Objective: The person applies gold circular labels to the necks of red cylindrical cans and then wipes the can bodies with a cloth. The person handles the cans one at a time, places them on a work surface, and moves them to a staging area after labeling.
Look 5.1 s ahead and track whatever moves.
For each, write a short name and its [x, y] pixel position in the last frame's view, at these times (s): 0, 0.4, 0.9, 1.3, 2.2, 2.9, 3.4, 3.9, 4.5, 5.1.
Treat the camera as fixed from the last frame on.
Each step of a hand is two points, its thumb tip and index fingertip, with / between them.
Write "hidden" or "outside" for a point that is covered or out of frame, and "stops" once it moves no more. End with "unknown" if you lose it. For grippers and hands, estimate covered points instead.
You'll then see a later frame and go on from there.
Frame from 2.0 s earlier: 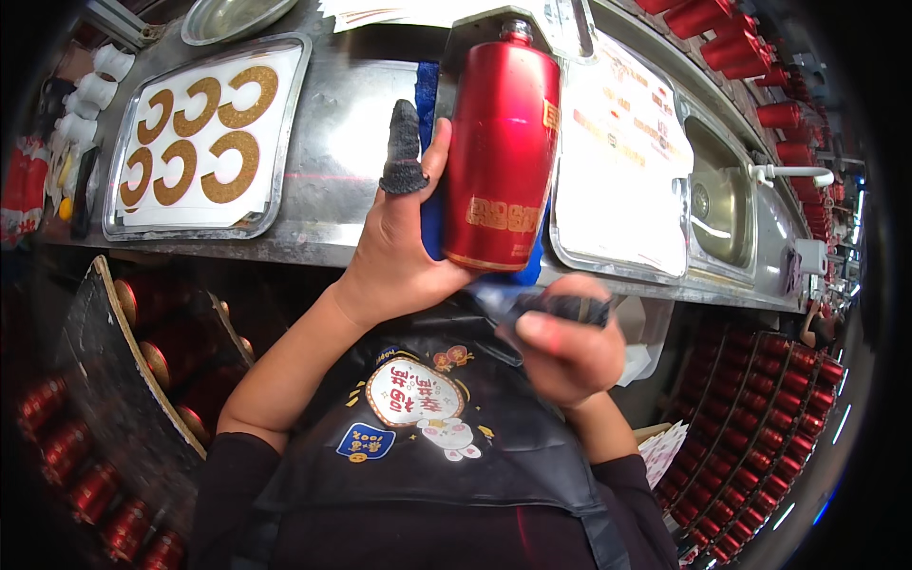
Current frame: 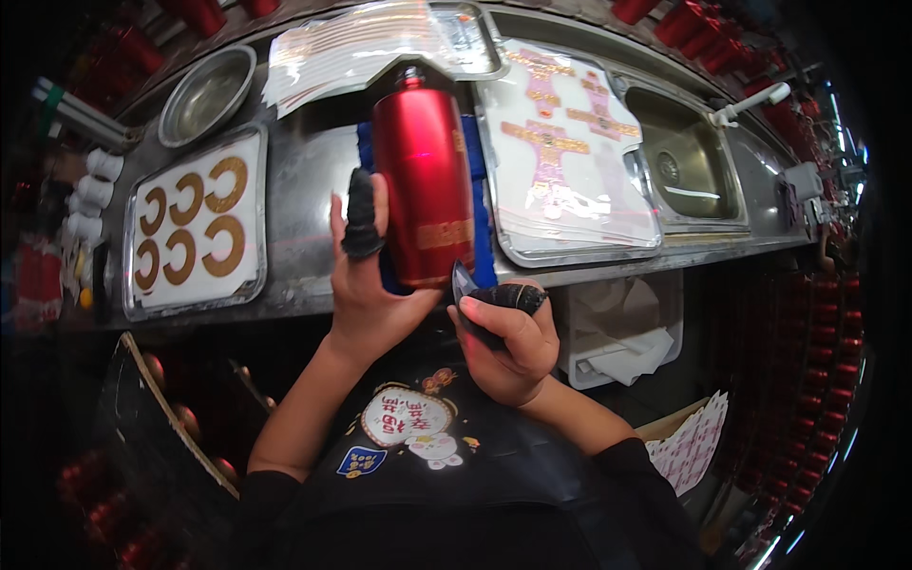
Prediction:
red bottle with gold decals: [425, 182] [426, 184] [429, 182] [428, 183] [425, 186] [424, 181] [426, 181] [416, 188] [410, 182] [410, 241]
dark blue squeegee card: [467, 292] [450, 298] hidden hidden [487, 333] [547, 262] [444, 176] [445, 139] hidden hidden
left hand: [438, 281]/[381, 189] [448, 270]/[391, 180] [435, 282]/[387, 182] [442, 275]/[388, 179] [459, 273]/[407, 183] [442, 327]/[413, 253] [377, 174]/[395, 182] [299, 125]/[337, 126] [359, 68]/[366, 96] [336, 103]/[333, 100]
right hand: [453, 312]/[465, 302] [452, 334]/[437, 333] [450, 324]/[432, 309] [474, 320]/[453, 305] [475, 317]/[475, 301] [553, 229]/[552, 216] [450, 157]/[459, 124] [454, 140]/[459, 113] [447, 301]/[479, 203] [475, 321]/[485, 222]

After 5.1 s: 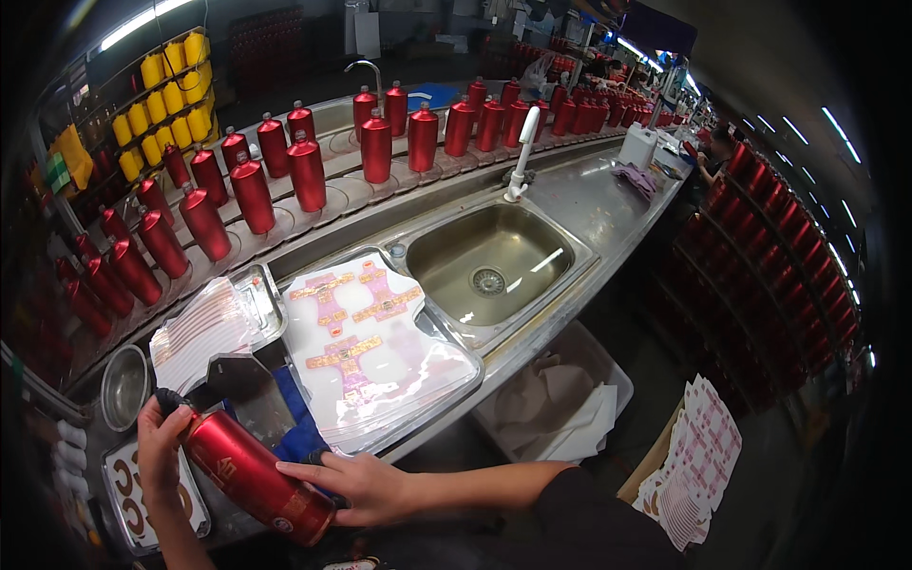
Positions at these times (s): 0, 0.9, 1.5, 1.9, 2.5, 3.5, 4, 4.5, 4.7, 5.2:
plain red bottle: hidden hidden hidden hidden hidden [131, 284] [115, 354] [246, 449] [247, 453] [237, 454]
right hand: [331, 510]/[280, 454] [237, 489]/[182, 482] [204, 501]/[167, 502] [214, 488]/[181, 487] [258, 545]/[216, 530] [355, 407]/[351, 376] [297, 439]/[285, 375] [269, 525]/[259, 416] [274, 518]/[262, 414] [277, 515]/[261, 429]

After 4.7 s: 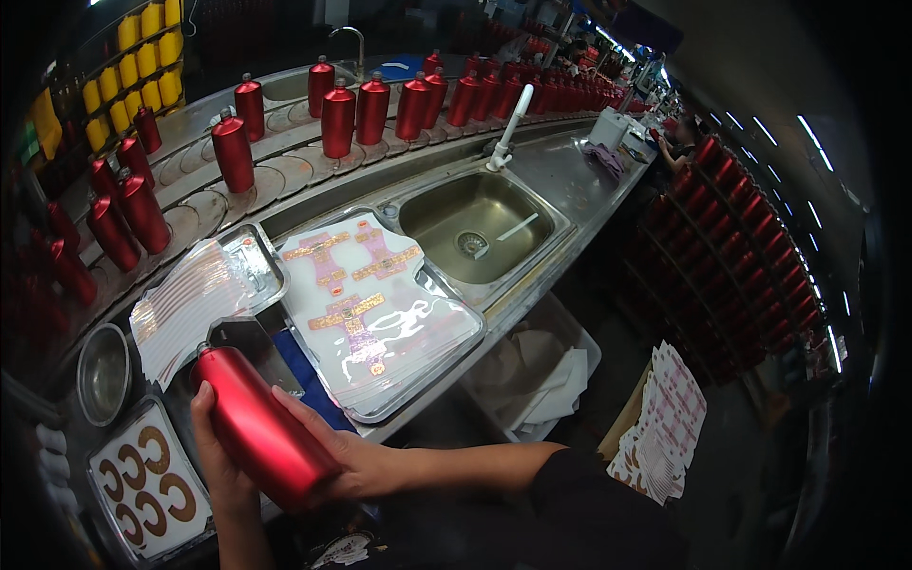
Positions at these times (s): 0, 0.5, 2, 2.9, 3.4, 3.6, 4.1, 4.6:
plain red bottle: [265, 427] [253, 432] [194, 442] [207, 438] stops
gold C-shaped label: [110, 479] [110, 479] [110, 479] [110, 479] [110, 479] [110, 479] [110, 479] [100, 366]
left hand: [200, 394]/[227, 375] [185, 390]/[210, 377] [218, 447]/[156, 396] [142, 463]/[131, 465] [125, 494]/[105, 497] [118, 492]/[99, 495] [94, 488]/[83, 493] [85, 383]/[75, 380]
right hand: [307, 497]/[282, 380] [309, 493]/[279, 398] [300, 486]/[246, 447] [265, 427]/[244, 359] [283, 409]/[262, 356] [272, 426]/[249, 368] [278, 416]/[261, 361] [255, 390]/[238, 369]

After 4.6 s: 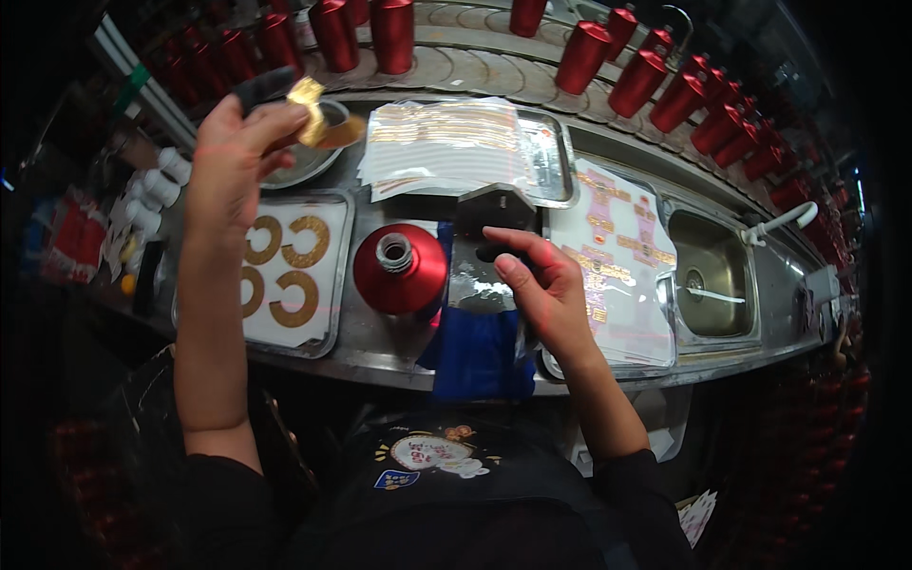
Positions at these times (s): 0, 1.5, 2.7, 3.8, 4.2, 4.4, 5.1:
plain red bottle: [402, 272] [402, 272] [406, 248] stops
gold C-shaped label: [322, 120] [427, 263] [426, 264] [435, 268] [430, 267] [429, 268] [428, 274]
left hand: [290, 120]/[276, 113] [352, 267]/[315, 224] [363, 226]/[358, 223] [381, 234]/[378, 226] [385, 268]/[369, 215] [383, 264]/[369, 217] [379, 263]/[369, 221]
right hand: [497, 262]/[489, 230] [455, 262]/[442, 210] [410, 270]/[422, 194] [419, 263]/[431, 196] [415, 271]/[429, 198] [415, 264]/[429, 193] [432, 251]/[433, 201]

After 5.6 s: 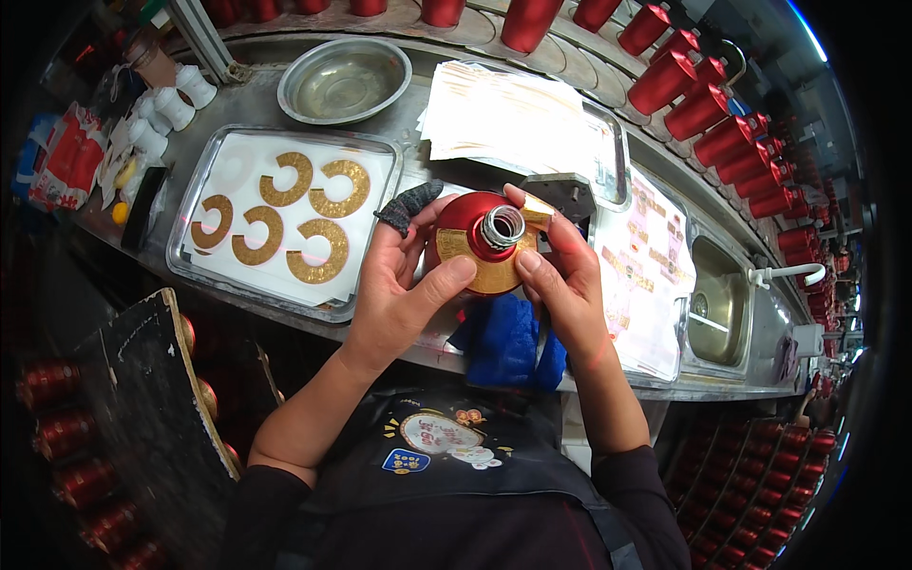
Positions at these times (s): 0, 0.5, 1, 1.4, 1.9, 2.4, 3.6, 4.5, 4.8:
plain red bottle: [477, 245] [478, 244] [478, 245] [481, 243] [482, 245] [481, 246] [469, 258] [469, 264] [444, 259]
gold C-shaped label: [490, 272] [491, 273] [487, 264] [493, 270] [499, 270] [497, 272] [472, 257] [471, 281] [460, 255]
left hand: [470, 265]/[444, 200] [478, 264]/[446, 199] [494, 285]/[451, 205] [470, 248]/[441, 217] [499, 269]/[458, 210] [475, 329]/[463, 266] [506, 297]/[448, 230] [487, 281]/[476, 211] [467, 272]/[450, 213]
right hand: [518, 255]/[514, 192] [507, 261]/[513, 194] [507, 264]/[511, 190] [508, 263]/[512, 190] [513, 263]/[513, 191] [514, 261]/[512, 196] [504, 239]/[491, 191] [497, 275]/[500, 213] [467, 272]/[472, 213]

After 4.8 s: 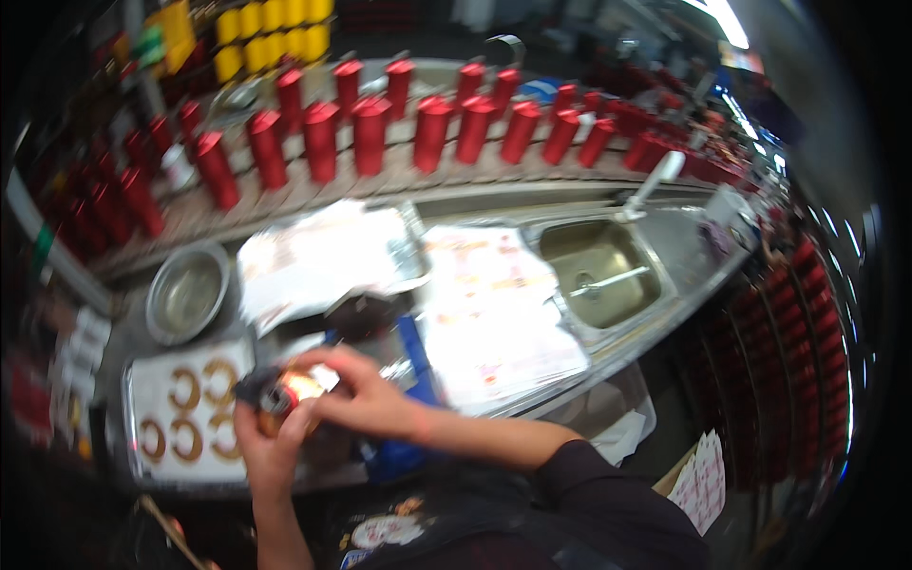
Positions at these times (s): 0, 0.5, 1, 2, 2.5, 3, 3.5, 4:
left hand: [302, 406]/[274, 370] [306, 425]/[253, 371] [339, 429]/[279, 354] [301, 404]/[277, 353] stops
right hand: [305, 406]/[290, 363] [304, 400]/[285, 367] [319, 393]/[309, 353] [310, 380]/[310, 354] [324, 393]/[315, 358] [318, 377]/[307, 365] [314, 377]/[309, 358] [306, 377]/[305, 356]

